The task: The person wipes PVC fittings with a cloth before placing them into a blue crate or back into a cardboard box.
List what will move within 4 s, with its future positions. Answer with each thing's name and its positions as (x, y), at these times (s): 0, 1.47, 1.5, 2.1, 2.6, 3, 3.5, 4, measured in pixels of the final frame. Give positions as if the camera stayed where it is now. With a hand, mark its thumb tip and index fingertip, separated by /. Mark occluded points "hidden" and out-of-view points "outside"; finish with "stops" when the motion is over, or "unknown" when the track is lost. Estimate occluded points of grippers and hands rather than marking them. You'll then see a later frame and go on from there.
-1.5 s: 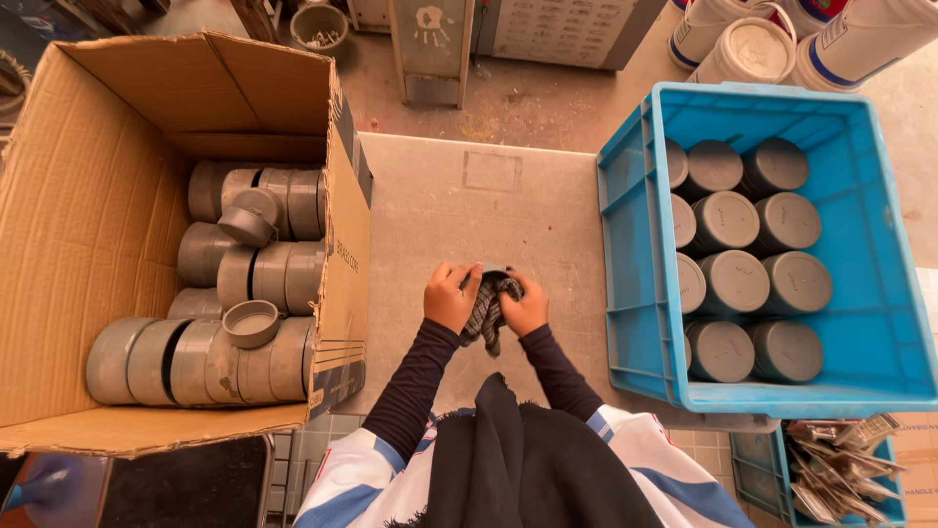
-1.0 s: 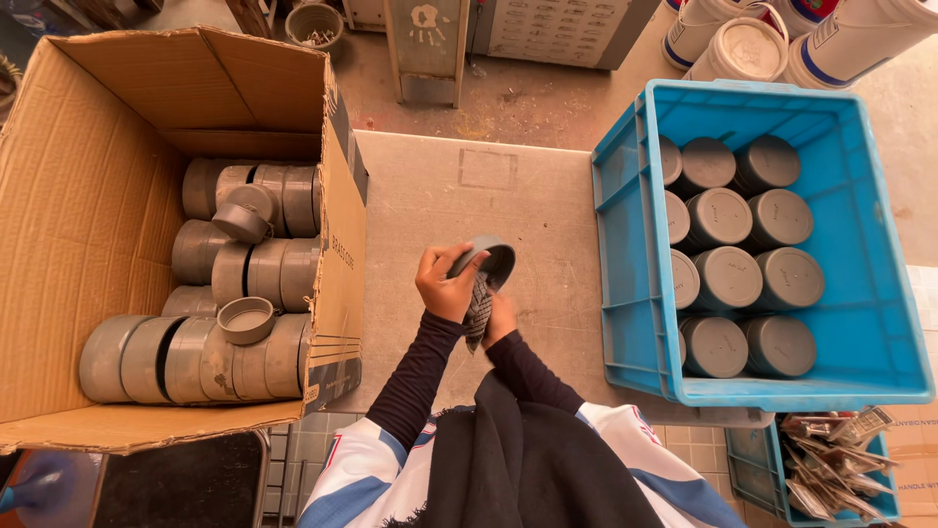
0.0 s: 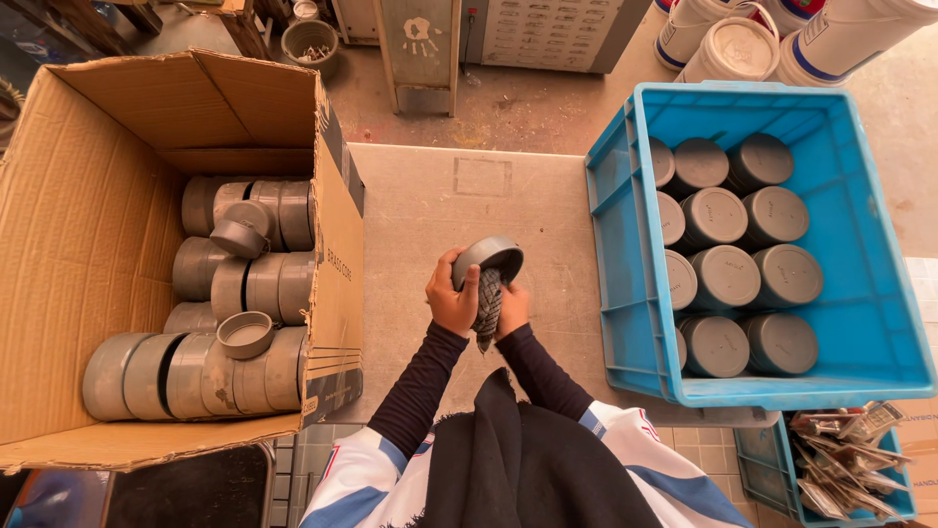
dark checkered cloth: (488, 308) (504, 307) (503, 298) (469, 305) (473, 285) (467, 314) (481, 307) (492, 297)
gray PVC end cap: (488, 263) (457, 269) (458, 270) (479, 282) (471, 288) (488, 291) (477, 289) (485, 294)
left hand: (473, 270)/(464, 255) (424, 256)/(437, 264) (426, 259)/(438, 267) (449, 268)/(450, 265) (452, 266)/(453, 259) (450, 264)/(471, 262) (456, 280)/(459, 268) (480, 287)/(477, 272)
right hand: (494, 288)/(487, 279) (496, 291)/(502, 298) (501, 283)/(508, 291) (461, 319)/(441, 307) (469, 311)/(481, 295) (457, 321)/(446, 301) (482, 303)/(503, 298) (510, 310)/(501, 285)

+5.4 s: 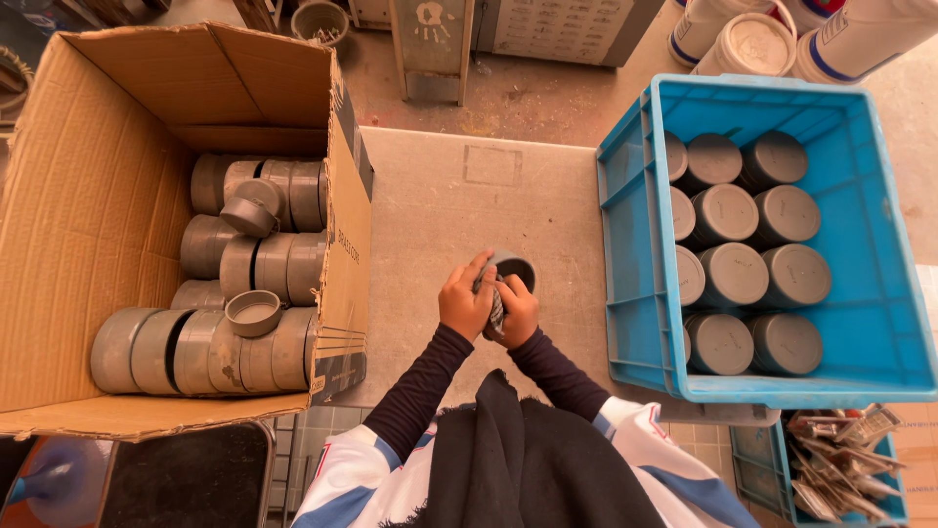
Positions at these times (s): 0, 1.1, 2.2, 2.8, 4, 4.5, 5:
dark checkered cloth: (494, 305) (497, 317) (554, 307) (482, 293) (550, 293) (541, 327) (552, 310)
gray PVC end cap: (507, 282) (512, 288) (519, 292) (501, 275) (511, 299) (502, 279) (644, 281)
left hand: (493, 274)/(493, 258) (487, 277)/(498, 265) (482, 258)/(497, 261) (496, 284)/(490, 279) (473, 283)/(490, 286) (469, 270)/(474, 273) (599, 260)/(586, 238)
right hand: (479, 305)/(482, 292) (479, 304)/(491, 290) (508, 337)/(520, 303) (483, 315)/(489, 282) (517, 285)/(511, 288) (529, 330)/(533, 327) (616, 333)/(706, 277)

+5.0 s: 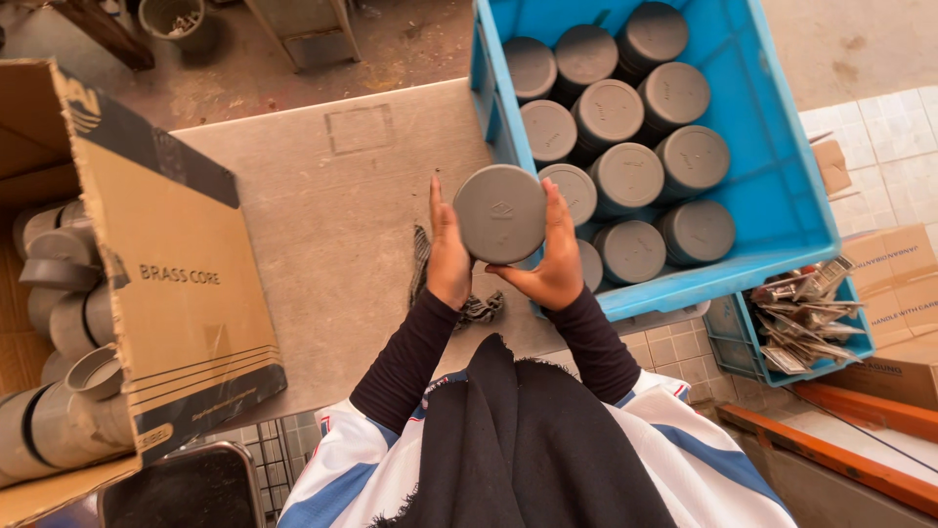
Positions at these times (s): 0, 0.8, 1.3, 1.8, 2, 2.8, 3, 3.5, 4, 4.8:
gray PVC end cap: (500, 214) (637, 240) (614, 261) (602, 263) (598, 264) (596, 260) (597, 260) (603, 249) stops
gray PVC end cap: (70, 323) (70, 323) (70, 323) (70, 323) (70, 323) (70, 323) (70, 323) (70, 323) (70, 323) (30, 307)
left hand: (441, 207)/(433, 184) (605, 294)/(625, 209) (593, 268)/(636, 225) (588, 259)/(605, 226) (588, 264)/(594, 235) (595, 261)/(592, 237) (591, 264)/(591, 243) (625, 266)/(623, 231) (419, 211)/(389, 149) (72, 331)/(45, 320)
right hand: (489, 276)/(554, 193) (622, 288)/(633, 221) (613, 273)/(605, 248) (606, 269)/(601, 248) (609, 259)/(597, 243) (617, 251)/(598, 241) (635, 242)/(627, 228) (628, 250)/(616, 239) (478, 182)/(476, 159) (140, 321)/(94, 326)

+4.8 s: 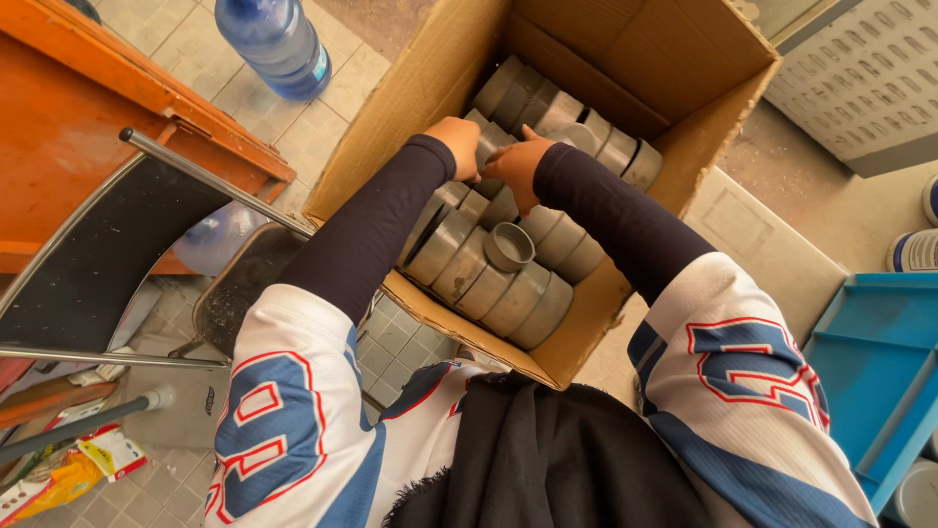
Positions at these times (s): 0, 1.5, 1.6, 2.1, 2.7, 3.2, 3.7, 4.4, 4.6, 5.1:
dark checkered cloth: (616, 317) (616, 317) (616, 317) (616, 317) (712, 401) (715, 343) (667, 351) (690, 324) (715, 335) (694, 330)
gray PVC end cap: (491, 151) (794, 242) (840, 275) (708, 354) (656, 360) (645, 353) stops
left hand: (492, 192)/(474, 160) (734, 292)/(794, 166) (774, 323)/(843, 191) (681, 397)/(709, 308) (647, 400)/(655, 322) (644, 394)/(649, 311) (619, 377)/(634, 307) (644, 391)/(657, 326) stops
right hand: (524, 226)/(482, 189) (744, 291)/(879, 204) (781, 319)/(930, 246) (679, 388)/(736, 321) (654, 412)/(672, 387) (664, 336)/(686, 319) (616, 374)/(616, 354) (650, 320)/(662, 309) (680, 327)/(691, 322) (641, 332)/(649, 314)

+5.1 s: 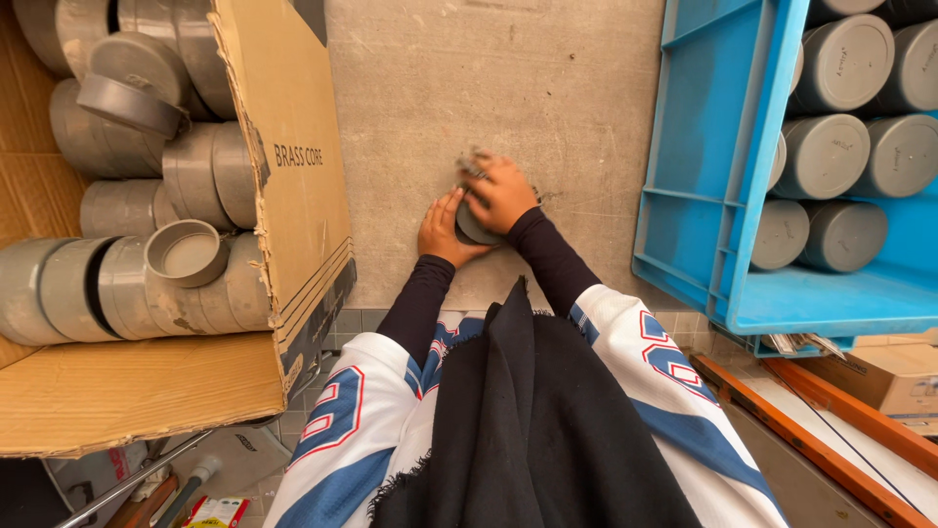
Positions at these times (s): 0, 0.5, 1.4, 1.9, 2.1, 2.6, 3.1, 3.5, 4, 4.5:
dark checkered cloth: (478, 173) (522, 230) (527, 217) (540, 196) (507, 207) (539, 197) (507, 229) (535, 210) (522, 194) (510, 224)
gray PVC end cap: (482, 216) (490, 206) (490, 199) (503, 202) (500, 218) (505, 239) (507, 203) (491, 229) (504, 231) (517, 209)
left hand: (501, 248)/(469, 180) (502, 252)/(469, 182) (516, 228)/(468, 173) (478, 217)/(478, 194) (491, 231)/(486, 203) (494, 235)/(494, 197) (493, 206)/(491, 165) (484, 219)/(496, 183) (502, 224)/(504, 188) (489, 227)/(507, 181)
right hand: (455, 197)/(447, 174) (508, 220)/(544, 189) (545, 171)/(528, 157) (512, 230)/(530, 162) (515, 225)/(485, 184) (512, 213)/(485, 188) (510, 192)/(523, 181) (530, 228)/(533, 180) (522, 205)/(512, 181) (521, 189)/(528, 194)

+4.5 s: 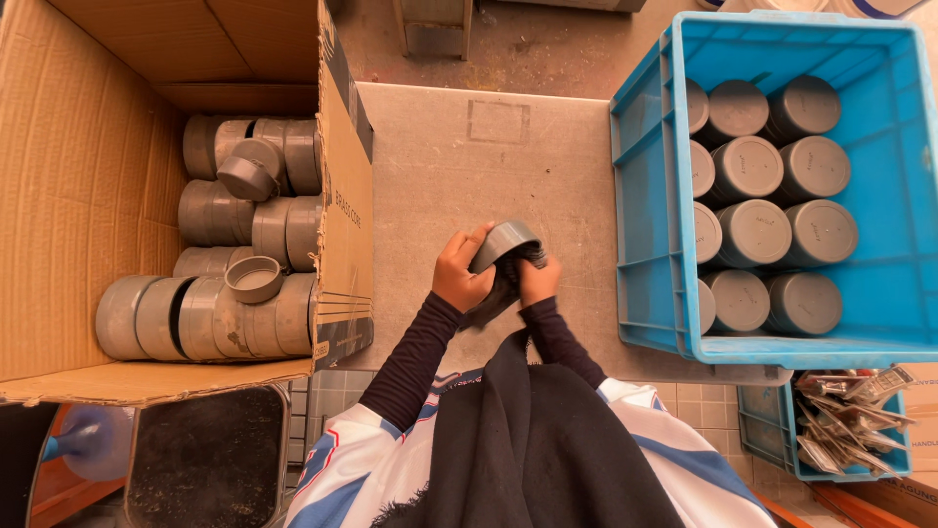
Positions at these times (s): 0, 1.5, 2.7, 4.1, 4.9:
dark checkered cloth: (506, 282) (504, 258) (498, 264) (466, 239) (488, 242)
gray PVC end cap: (506, 252) (505, 290) (495, 226) (495, 242) (507, 249)
left hand: (485, 269)/(497, 230) (504, 286)/(499, 245) (507, 237)/(473, 211) (451, 221)/(466, 217) (483, 222)/(483, 213)
right hand: (513, 253)/(519, 258) (512, 265)/(505, 253) (488, 248)/(484, 251) (466, 281)/(469, 272) (489, 264)/(494, 252)

